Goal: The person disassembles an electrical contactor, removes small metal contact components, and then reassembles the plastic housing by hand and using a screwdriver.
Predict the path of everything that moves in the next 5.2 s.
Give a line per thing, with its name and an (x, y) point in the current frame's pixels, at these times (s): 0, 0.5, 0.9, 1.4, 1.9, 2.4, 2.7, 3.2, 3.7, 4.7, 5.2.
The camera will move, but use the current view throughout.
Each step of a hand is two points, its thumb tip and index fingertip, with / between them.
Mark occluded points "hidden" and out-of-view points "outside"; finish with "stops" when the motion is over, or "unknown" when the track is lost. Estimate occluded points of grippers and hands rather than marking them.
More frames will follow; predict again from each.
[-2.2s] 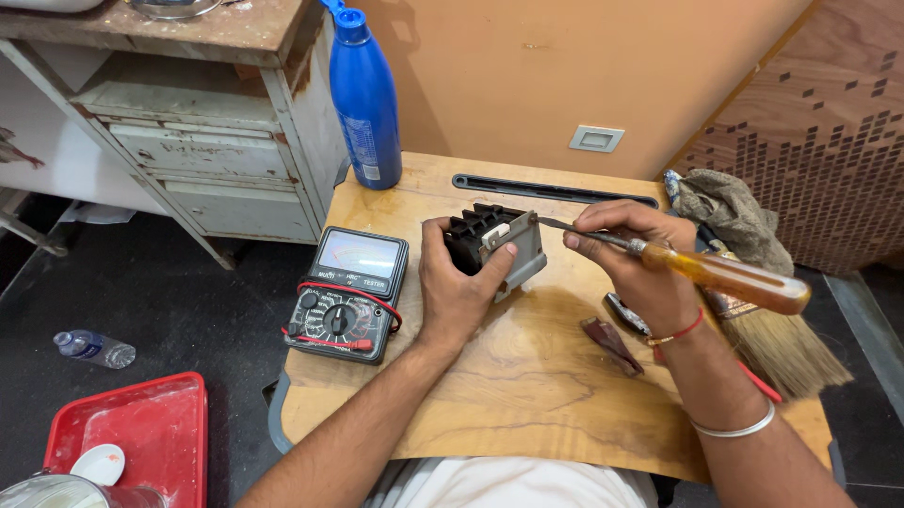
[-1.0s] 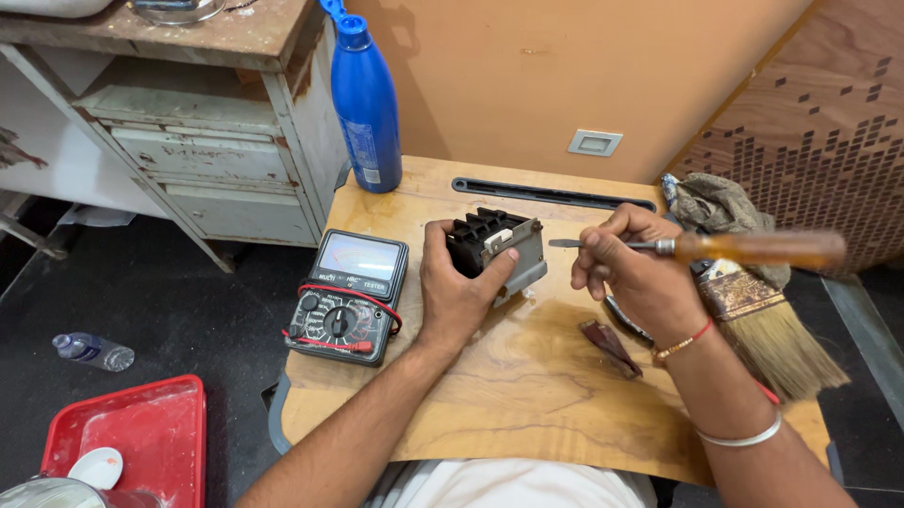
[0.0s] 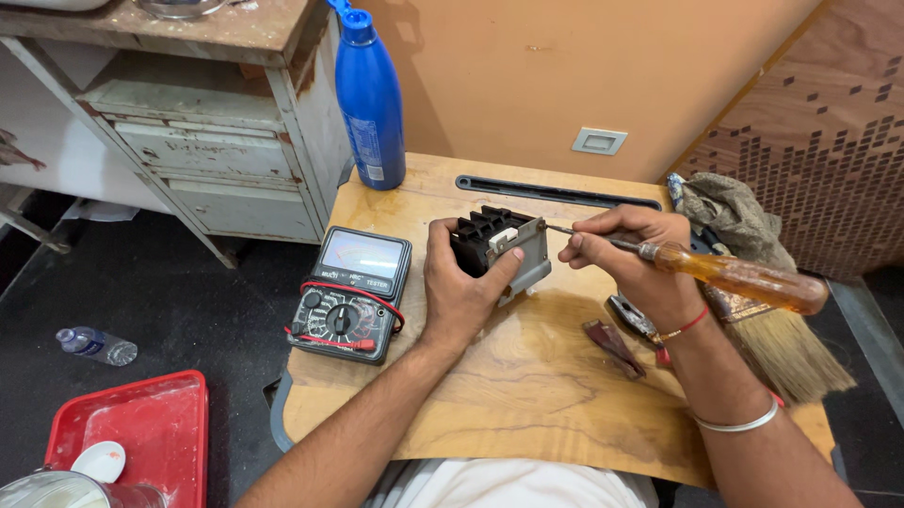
amber-handled flat screwdriver: (678, 260) (676, 252) (673, 217) (751, 171) (672, 189) (701, 198) (696, 210) (677, 215) (672, 225) (668, 206) (659, 214)
left hand: (517, 255)/(469, 229) (519, 255)/(469, 228) (522, 261)/(472, 230) (512, 249)/(467, 230) (510, 252)/(469, 229) (509, 252)/(469, 231) (510, 254)/(469, 232) (510, 249)/(462, 228) (509, 248)/(462, 230) (508, 246)/(461, 229) (510, 254)/(450, 227)
right hand: (581, 235)/(579, 230) (577, 231)/(575, 231) (581, 213)/(605, 247) (671, 204)/(682, 159) (735, 137)/(659, 123) (701, 199)/(816, 122) (692, 200)/(768, 121) (709, 220)/(794, 184) (701, 230)/(781, 213) (762, 207)/(774, 183) (744, 219)/(759, 164)

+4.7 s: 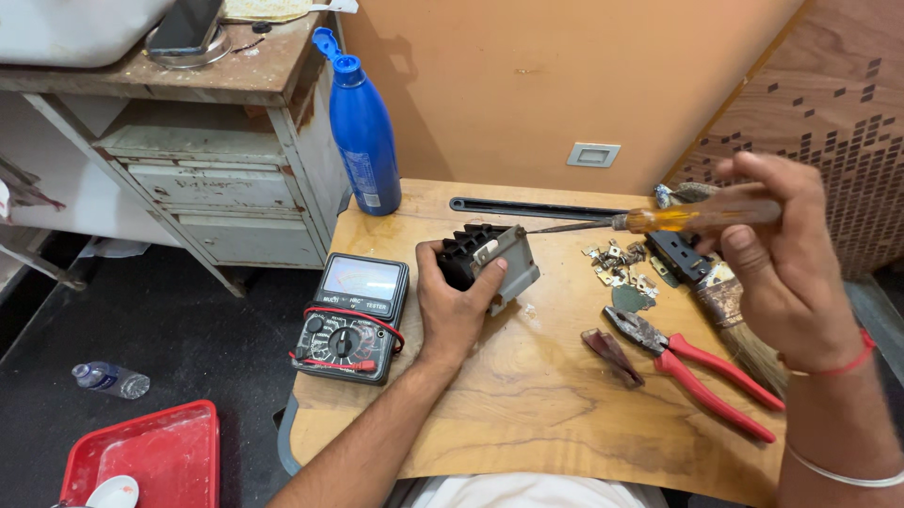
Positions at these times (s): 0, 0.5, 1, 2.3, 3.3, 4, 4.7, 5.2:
black and grey electrical contactor: (489, 262) (482, 259) (479, 252) (486, 254) (485, 252) (474, 250) (478, 248) (498, 258)
amber-handled flat screwdriver: (647, 220) (635, 228) (631, 224) (657, 226) (638, 242) (618, 236) (625, 235) (616, 268)
left hand: (500, 263)/(456, 249) (504, 271)/(445, 247) (508, 268)/(447, 244) (496, 265)/(452, 239) (506, 269)/(451, 238) (497, 262)/(443, 238) (503, 267)/(449, 238) (520, 284)/(468, 242)
right hand: (733, 218)/(743, 194) (712, 230)/(724, 178) (689, 202)/(697, 194) (749, 220)/(741, 212) (708, 237)/(713, 243) (689, 240)/(694, 232) (698, 227)/(688, 249) (671, 232)/(670, 238)

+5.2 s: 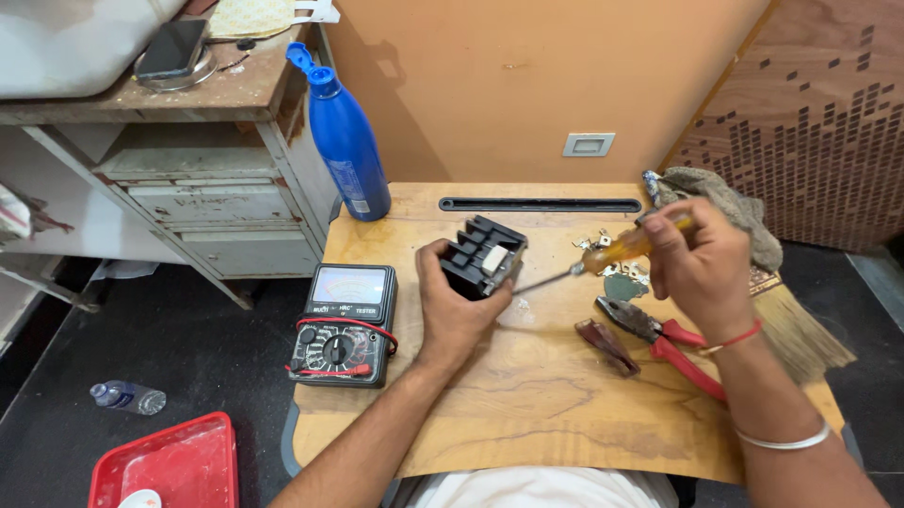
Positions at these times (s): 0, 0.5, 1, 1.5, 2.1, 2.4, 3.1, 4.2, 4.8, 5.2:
amber-handled flat screwdriver: (600, 258) (636, 225) (643, 223) (637, 224) (632, 233) (637, 239) (622, 239) (535, 200) (518, 220) (506, 225)
left hand: (507, 282)/(451, 244) (484, 263)/(459, 244) (489, 259)/(458, 237) (494, 263)/(455, 233) (498, 264)/(454, 232) (503, 269)/(456, 233) (493, 266)/(451, 236) (503, 275)/(446, 235) (495, 281)/(436, 226) (491, 256)/(430, 233)
right hand: (652, 218)/(652, 224) (745, 222)/(738, 210) (754, 231)/(753, 212) (736, 237)/(743, 217) (719, 260)/(740, 233) (706, 241)/(735, 230) (650, 261)/(707, 237) (559, 207)/(585, 190) (535, 236)/(532, 215) (530, 252)/(518, 230)

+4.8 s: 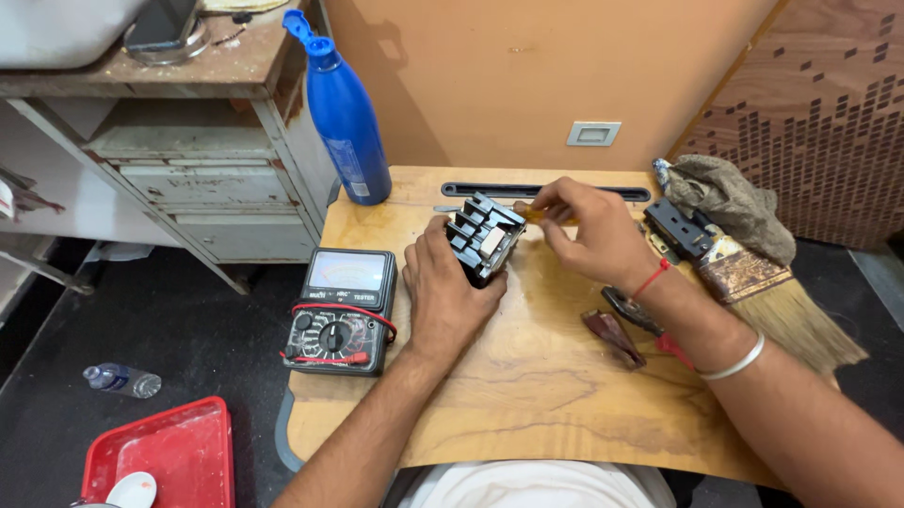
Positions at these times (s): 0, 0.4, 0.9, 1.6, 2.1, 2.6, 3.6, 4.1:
black and grey electrical contactor: (483, 237) (495, 246) (503, 244) (504, 253) (500, 263) (503, 263) (517, 275) (509, 281)
left hand: (500, 273)/(442, 213) (499, 246)/(435, 220) (517, 272)/(462, 205) (499, 258)/(474, 208) (509, 258)/(483, 209) (512, 260)/(489, 211) (530, 293)/(504, 225) (514, 282)/(493, 242)
right hand: (544, 227)/(541, 206) (538, 243)/(526, 221) (543, 240)/(538, 222) (505, 291)/(522, 211) (509, 300)/(516, 222) (509, 302)/(517, 227) (523, 315)/(530, 239) (517, 324)/(522, 242)

